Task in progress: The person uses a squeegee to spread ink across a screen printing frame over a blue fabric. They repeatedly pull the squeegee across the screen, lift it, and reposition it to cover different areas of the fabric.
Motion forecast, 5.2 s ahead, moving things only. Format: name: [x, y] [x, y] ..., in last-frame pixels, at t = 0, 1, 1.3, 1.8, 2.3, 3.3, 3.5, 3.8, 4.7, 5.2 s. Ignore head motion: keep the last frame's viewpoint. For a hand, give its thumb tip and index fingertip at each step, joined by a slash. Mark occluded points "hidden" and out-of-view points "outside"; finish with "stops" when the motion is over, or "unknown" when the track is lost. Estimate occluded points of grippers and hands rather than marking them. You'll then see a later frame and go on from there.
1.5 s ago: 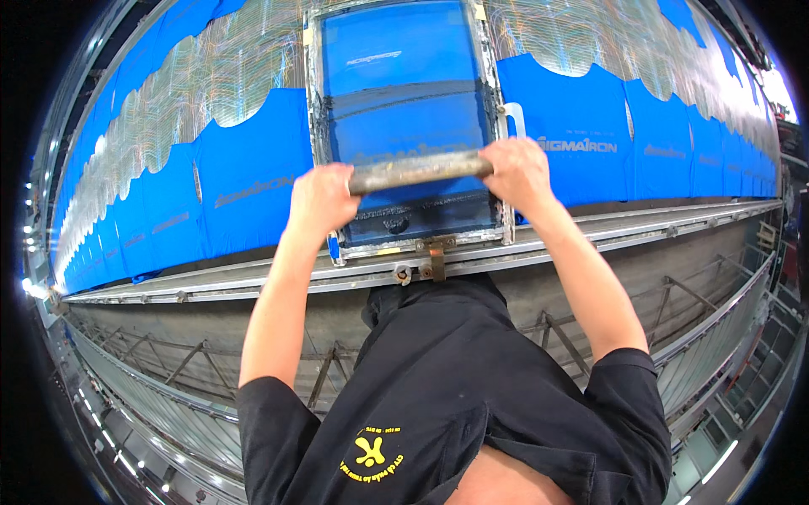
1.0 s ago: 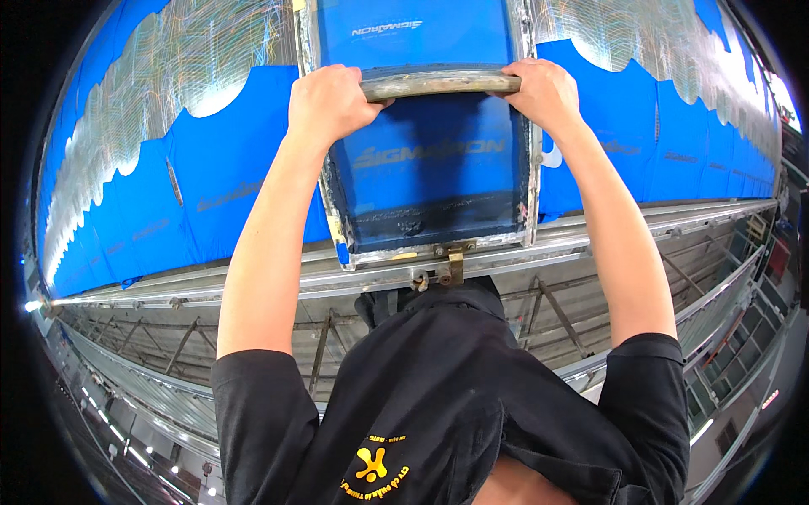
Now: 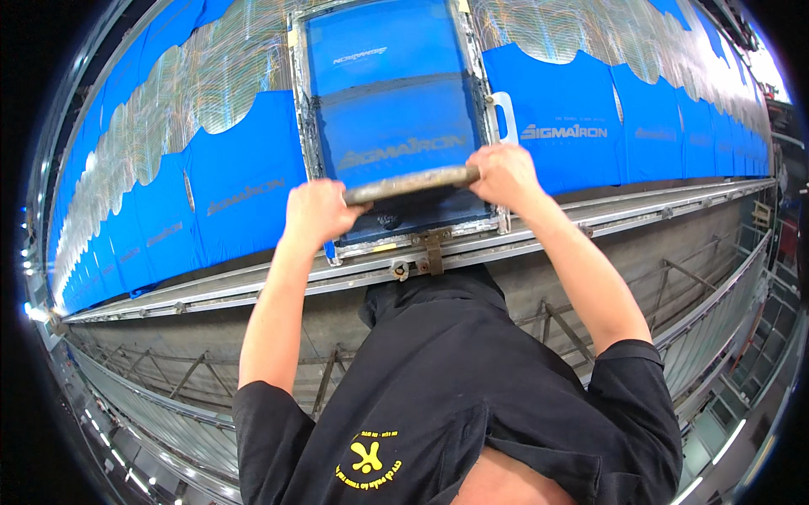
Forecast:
paint-stained wooden squeegee: [411, 184] [409, 170] [417, 208] [401, 221] [269, 253] [254, 210] [264, 248] [242, 233] [233, 155] [231, 161]
metal screen printing frame with white handle: [394, 116] [394, 116] [394, 116] [375, 112] [242, 158] [250, 159] [251, 161] [252, 155] [238, 171] [238, 171]
left hand: [367, 207]/[337, 204] [356, 200]/[346, 182] [358, 238]/[351, 213] [378, 241]/[387, 213] [264, 268]/[264, 244] [241, 231]/[244, 209] [249, 267]/[253, 246] [228, 247]/[229, 230] [201, 184]/[199, 172] [206, 182]/[200, 175]
right hand: [467, 178]/[477, 172] [477, 167]/[473, 156] [464, 194]/[477, 167] [490, 73]/[493, 72] [349, 121]/[356, 110] [323, 122]/[328, 120] [320, 121]/[325, 117] [323, 121]/[330, 117] [257, 153]/[277, 112] [272, 154]/[283, 139]

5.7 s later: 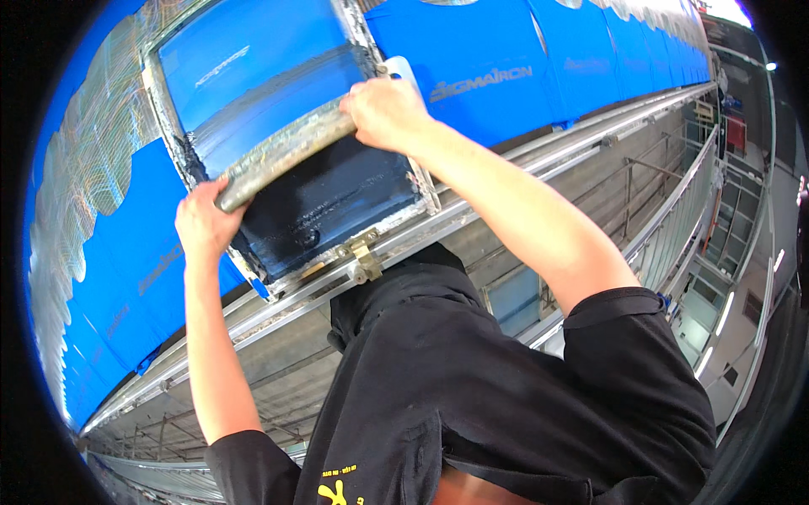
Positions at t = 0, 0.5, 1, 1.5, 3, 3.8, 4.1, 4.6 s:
paint-stained wooden squeegee: [286, 151] [323, 218] [274, 103] [296, 149] [285, 137] [318, 217] [334, 206] [328, 222]
metal screen printing frame with white handle: [284, 129] [284, 129] [284, 129] [284, 129] [284, 129] [284, 129] [283, 113] [296, 113]
left hand: [244, 203]/[224, 185] [282, 267]/[262, 244] [231, 149]/[207, 153] [261, 195]/[239, 190] [247, 181]/[227, 173] [277, 258]/[254, 240] [295, 253]/[287, 225] [300, 254]/[286, 231]
right hand: [365, 125]/[357, 119] [390, 191]/[384, 182] [332, 84]/[341, 67] [374, 121]/[363, 106] [364, 110]/[356, 101] [368, 210]/[372, 179] [432, 198]/[438, 178] [436, 191]/[446, 196]

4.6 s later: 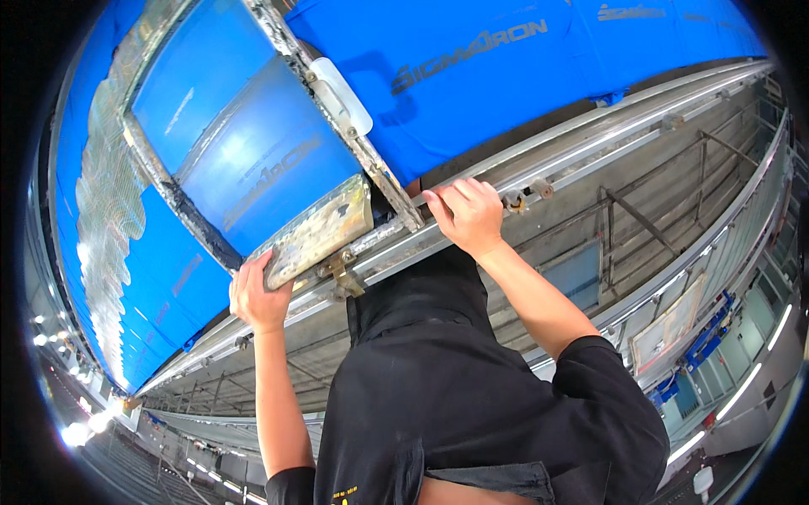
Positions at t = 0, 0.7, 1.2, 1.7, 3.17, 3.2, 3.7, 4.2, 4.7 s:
paint-stained wooden squeegee: [313, 235] [313, 251] [313, 232] [293, 256] [212, 214] [206, 206] [192, 162] [282, 262] [275, 264]
metal screen printing frame with white handle: [247, 141] [242, 133] [246, 139] [227, 143] [241, 139] [238, 139] [234, 136] [229, 141] [204, 165]
left hand: [288, 269]/[268, 252] [293, 274]/[268, 262] [307, 257]/[285, 239] [290, 275]/[277, 255] [209, 248]/[204, 224] [200, 236]/[194, 212] [195, 184]/[196, 163] [290, 287]/[278, 261] [249, 302]/[232, 276]
right hand: [427, 196]/[442, 201] [428, 207]/[441, 206] [344, 74]/[363, 43] [304, 25]/[319, 14] [308, 54]/[327, 37] [304, 52]/[324, 36] [306, 44]/[323, 34] [286, 47]/[302, 40] [322, 287]/[311, 251]

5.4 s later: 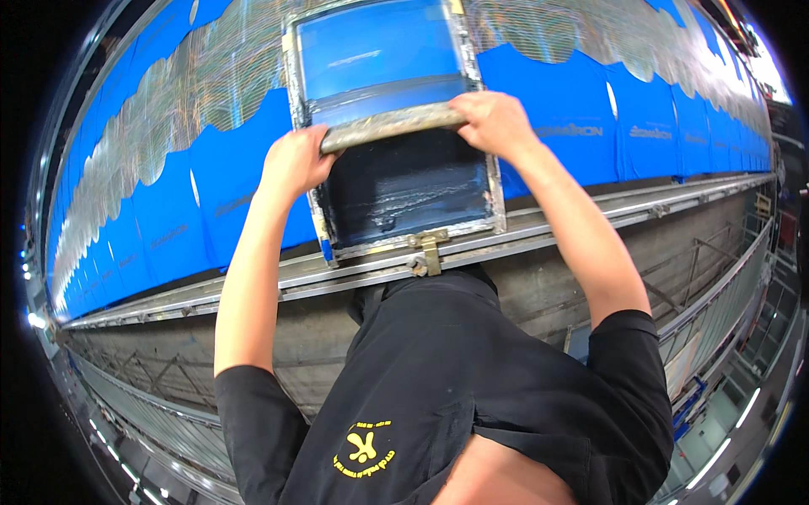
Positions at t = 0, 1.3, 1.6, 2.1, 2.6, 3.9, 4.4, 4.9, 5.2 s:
paint-stained wooden squeegee: [392, 125] [409, 204] [401, 167] [393, 84] [407, 192] [385, 95] [403, 189] [411, 210] [410, 216]
left hand: [336, 152]/[324, 133] [360, 229]/[350, 209] [351, 193]/[337, 182] [345, 105]/[328, 100] [367, 213]/[350, 201] [340, 118]/[324, 114] [358, 217]/[345, 198] [364, 237]/[366, 209] [389, 235]/[399, 205]
right hand: [462, 124]/[453, 107] [468, 197]/[464, 185] [462, 161]/[465, 151] [435, 87]/[455, 75] [467, 182]/[469, 171] [436, 99]/[453, 86] [467, 189]/[466, 177] [486, 138]/[496, 125] [485, 92]/[487, 91]

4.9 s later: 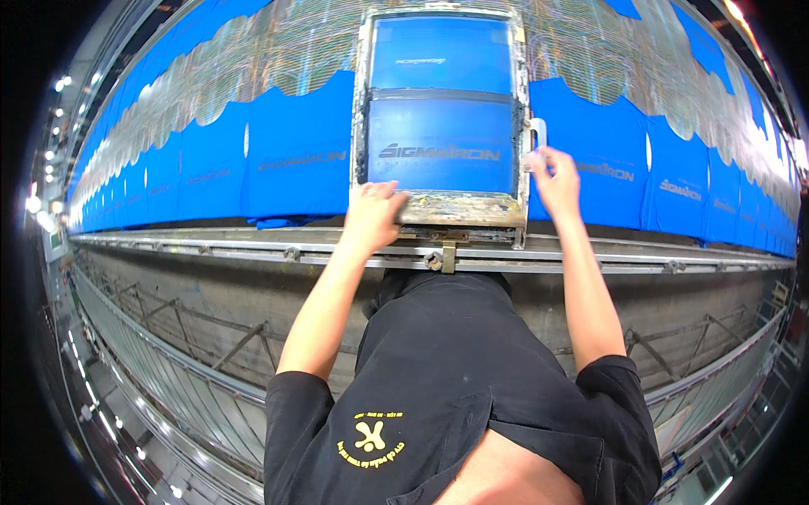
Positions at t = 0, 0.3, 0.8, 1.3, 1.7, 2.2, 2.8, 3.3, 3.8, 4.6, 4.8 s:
paint-stained wooden squeegee: [442, 208] [440, 213] [334, 211] [305, 180] [314, 146] [311, 164] [299, 181] [314, 114] [319, 113] [316, 207] [307, 188]
metal screen printing frame with white handle: [440, 120] [439, 119] [330, 118] [326, 124] [323, 124] [321, 126] [324, 123] [321, 125] [308, 126] stops
left hand: [393, 222]/[402, 197] [417, 226]/[433, 201] [321, 225]/[333, 200] [285, 189]/[302, 173] [297, 161]/[308, 139] [294, 175]/[306, 156] [281, 192]/[295, 173] [299, 124]/[306, 107] [279, 128]/[272, 120] [276, 223]/[272, 204] [271, 203]/[261, 193]
right hand: [526, 160]/[538, 151] [535, 120]/[537, 120] [440, 108]/[448, 104] [413, 113]/[424, 112] [412, 114]/[420, 115] [404, 109]/[417, 109] [412, 108]/[419, 107] [412, 112]/[415, 115] [357, 114]/[372, 99] [368, 213]/[363, 202] [363, 189]/[361, 183]

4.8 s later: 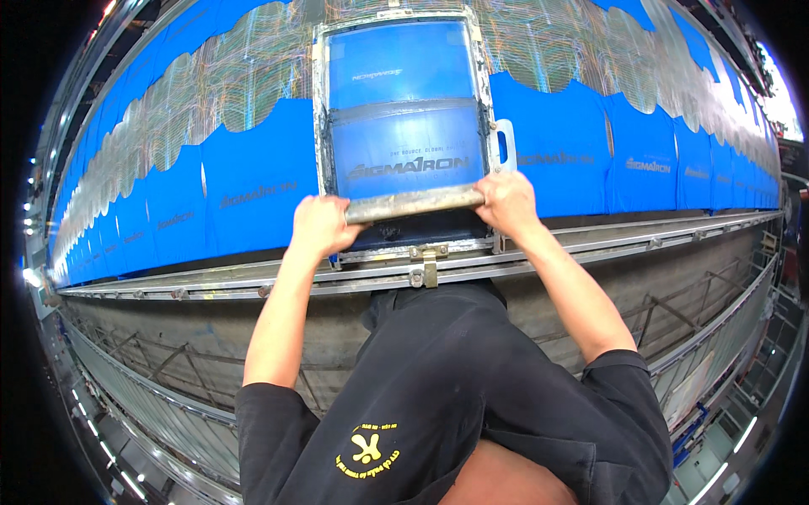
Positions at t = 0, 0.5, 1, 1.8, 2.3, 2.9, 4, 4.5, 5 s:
paint-stained wooden squeegee: [415, 203] [411, 109] [414, 172] [411, 155] [411, 119] [416, 222] [282, 248] [252, 194] [265, 165]
metal screen printing frame with white handle: [404, 130] [404, 130] [404, 130] [404, 130] [404, 130] [404, 130] [272, 157] [276, 161] [276, 164]
left hand: [364, 225]/[343, 215] [365, 124]/[342, 120] [365, 193]/[346, 182] [361, 179]/[341, 170] [362, 138]/[339, 135] [363, 244]/[353, 225] [275, 264]/[281, 239] [241, 211]/[247, 189] [254, 180]/[260, 161]
right hand: [480, 199]/[481, 193] [458, 111]/[470, 100] [477, 176]/[477, 164] [466, 153]/[481, 147] [456, 123]/[470, 111] [471, 228]/[478, 213] [362, 133]/[372, 123] [349, 133]/[352, 132] [351, 136]/[356, 133]

